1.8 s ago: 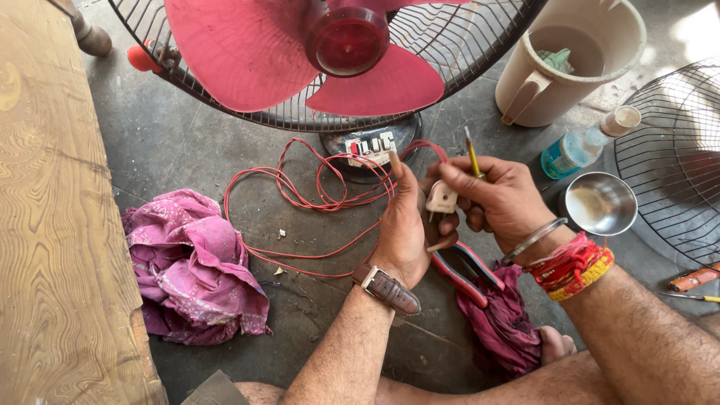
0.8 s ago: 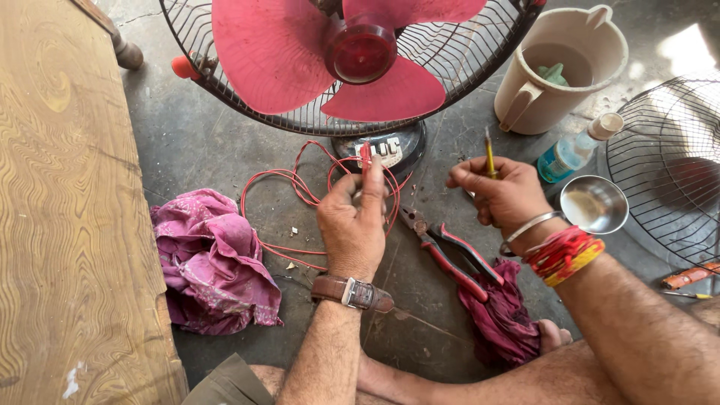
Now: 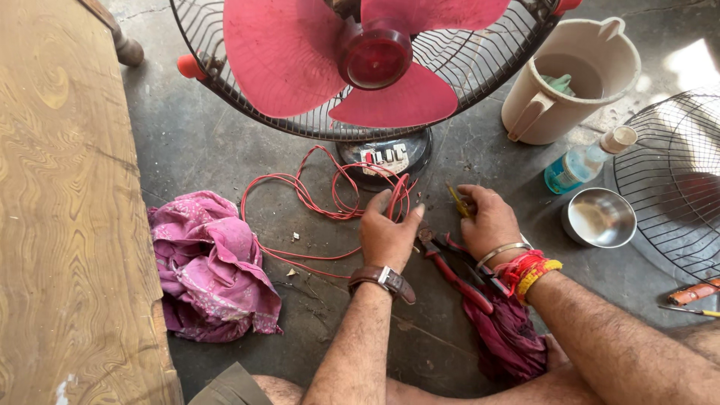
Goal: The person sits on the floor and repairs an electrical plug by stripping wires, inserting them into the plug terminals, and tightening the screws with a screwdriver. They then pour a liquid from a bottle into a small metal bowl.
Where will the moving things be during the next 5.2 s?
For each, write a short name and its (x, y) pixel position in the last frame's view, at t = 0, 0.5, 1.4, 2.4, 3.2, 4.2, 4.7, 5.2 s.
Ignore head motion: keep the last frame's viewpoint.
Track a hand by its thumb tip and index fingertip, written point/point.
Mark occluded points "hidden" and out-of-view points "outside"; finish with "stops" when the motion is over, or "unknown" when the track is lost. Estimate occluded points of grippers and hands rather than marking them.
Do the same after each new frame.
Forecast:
red power cord: (321, 205) (316, 213) (241, 164) (251, 171) stops
small yellow tester screwdriver: (458, 201) (449, 206) (456, 201) (473, 194) stops
red-handled pliers: (450, 266) (450, 266) (450, 266) (419, 246) (295, 288) (328, 288) stops
dark maroon rag: (509, 335) (509, 335) (509, 335) (509, 335) (509, 335) (507, 332) (491, 301) (485, 289)
left hand: (420, 200)/(387, 184) (404, 233)/(395, 225) (298, 227)/(259, 177) (386, 210)/(364, 191) (362, 166)/(355, 150) (437, 234)/(432, 234) (502, 285)/(481, 269) (515, 246)/(489, 244)
right hand: (471, 218)/(462, 190) (466, 219)/(455, 198) (466, 213)/(456, 192) (426, 265)/(435, 239) (338, 271)/(327, 260) (512, 317)/(504, 303) (514, 291)/(529, 265) (516, 266)/(507, 246)

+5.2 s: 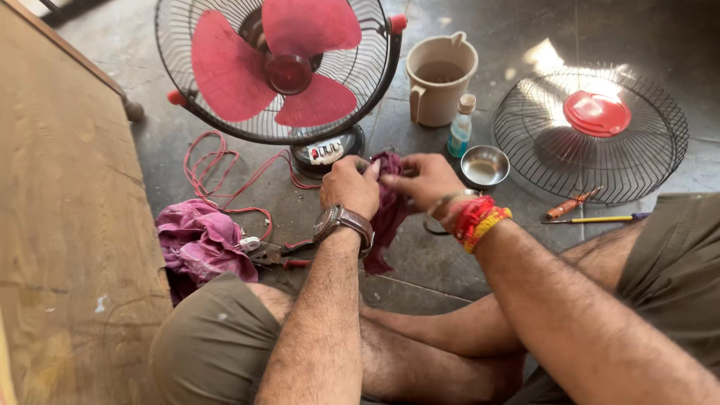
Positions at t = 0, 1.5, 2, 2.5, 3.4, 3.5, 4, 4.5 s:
dark maroon rag: (386, 211) (353, 235) stops
clear plastic bottle of blue liquid: (460, 132) (460, 132) (460, 132) (500, 125) (464, 160) (458, 160) stops
white bottle cap: (467, 102) (467, 102) (467, 102) (511, 97) (465, 116) (460, 115) (448, 114) (453, 112)
left hand: (381, 163)/(371, 169) (426, 185)/(418, 174) (443, 158)/(437, 156) (447, 154)/(443, 151) (472, 125)/(473, 105) (468, 118)/(469, 101) (459, 117)/(449, 103) (459, 117)/(456, 98)
right hand: (390, 180)/(390, 174) (484, 156)/(484, 150) (483, 137)/(518, 116) (488, 125)/(507, 122) (465, 161)/(467, 141) (459, 162)/(460, 140) stops

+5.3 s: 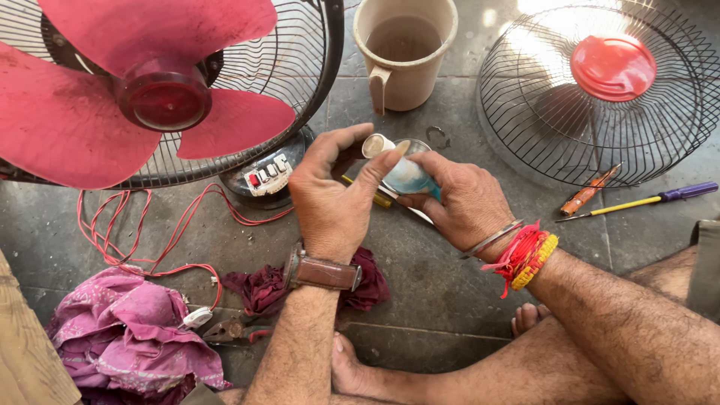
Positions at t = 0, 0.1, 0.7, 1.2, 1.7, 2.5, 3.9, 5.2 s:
clear plastic bottle of blue liquid: (406, 172) (409, 172) (415, 170) (459, 138) (463, 146) (454, 151) stops
white bottle cap: (376, 146) (380, 147) (365, 138) (361, 139) (356, 145) (363, 148) (365, 152) (367, 154)
left hand: (396, 152)/(371, 120) (404, 164)/(370, 113) (371, 143)/(363, 127) (362, 146)/(355, 132) (361, 148)/(352, 138) (370, 153)/(359, 142) (370, 158)/(362, 148) (373, 159)/(361, 147)
right hand: (403, 200)/(409, 163) (403, 201)/(409, 165) (411, 194)/(413, 157) (448, 163)/(455, 126) (470, 167)/(466, 143) (467, 165)/(458, 146) (475, 154)/(456, 138) (468, 148)/(450, 146)

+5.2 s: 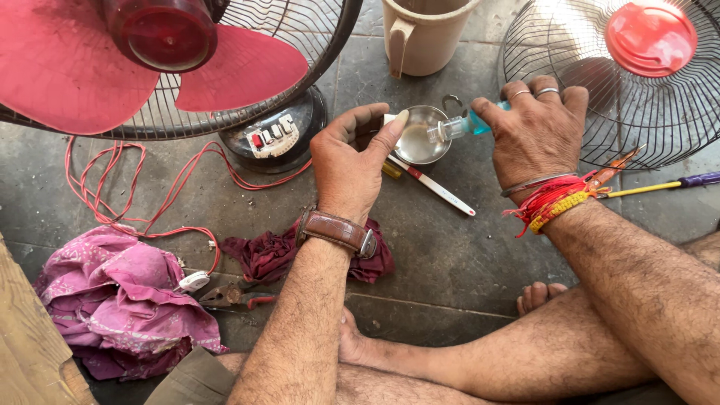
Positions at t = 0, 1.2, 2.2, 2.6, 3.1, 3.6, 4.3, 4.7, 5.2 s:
clear plastic bottle of blue liquid: (475, 123) (462, 125) (453, 124) (444, 121) (449, 115) (449, 120) (453, 126) (443, 124) (435, 128)
right hand: (501, 117)/(480, 114) (478, 126)/(478, 114) (477, 105)/(465, 109) (470, 102)/(458, 102) (470, 115)/(466, 104) (474, 105)/(463, 102) (475, 107)/(474, 114) (463, 114)/(454, 108) (456, 123)/(449, 109)

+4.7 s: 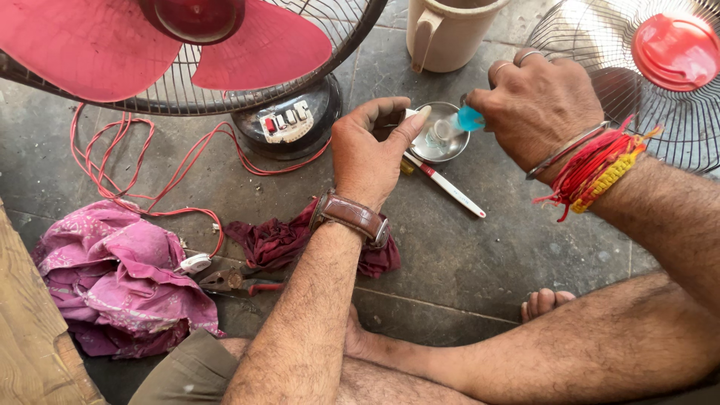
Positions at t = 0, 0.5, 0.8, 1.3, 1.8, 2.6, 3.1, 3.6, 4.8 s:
clear plastic bottle of blue liquid: (468, 119) (460, 123) (466, 127) (470, 126) (467, 123) (479, 119) (480, 122) (480, 119) (513, 130)
right hand: (490, 110)/(481, 104) (482, 119)/(476, 105) (480, 126)/(485, 113) (483, 123)/(486, 111) (473, 125)/(478, 111) (486, 127)/(494, 101) (487, 133)/(496, 107) (490, 130)/(502, 101) (518, 137)/(520, 117)

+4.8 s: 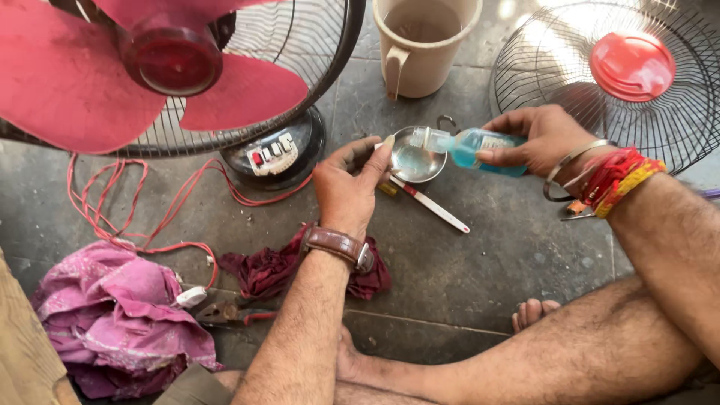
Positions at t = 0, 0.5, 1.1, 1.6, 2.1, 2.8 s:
clear plastic bottle of blue liquid: (477, 150) (456, 151) (443, 147) (440, 153) (441, 171) (434, 179)
white bottle cap: (381, 146) (388, 149) (388, 147) (385, 148) (406, 149) (406, 150)
left hand: (387, 146)/(383, 142) (396, 151)/(383, 139) (386, 136)/(380, 146) (395, 141)/(383, 150) (413, 158)/(415, 120) (420, 166)/(415, 123)
right hand: (481, 157)/(483, 137) (462, 168)/(460, 147) (454, 162)/(451, 135) (451, 170)/(449, 141) (454, 195)/(437, 156) (438, 206)/(424, 162)

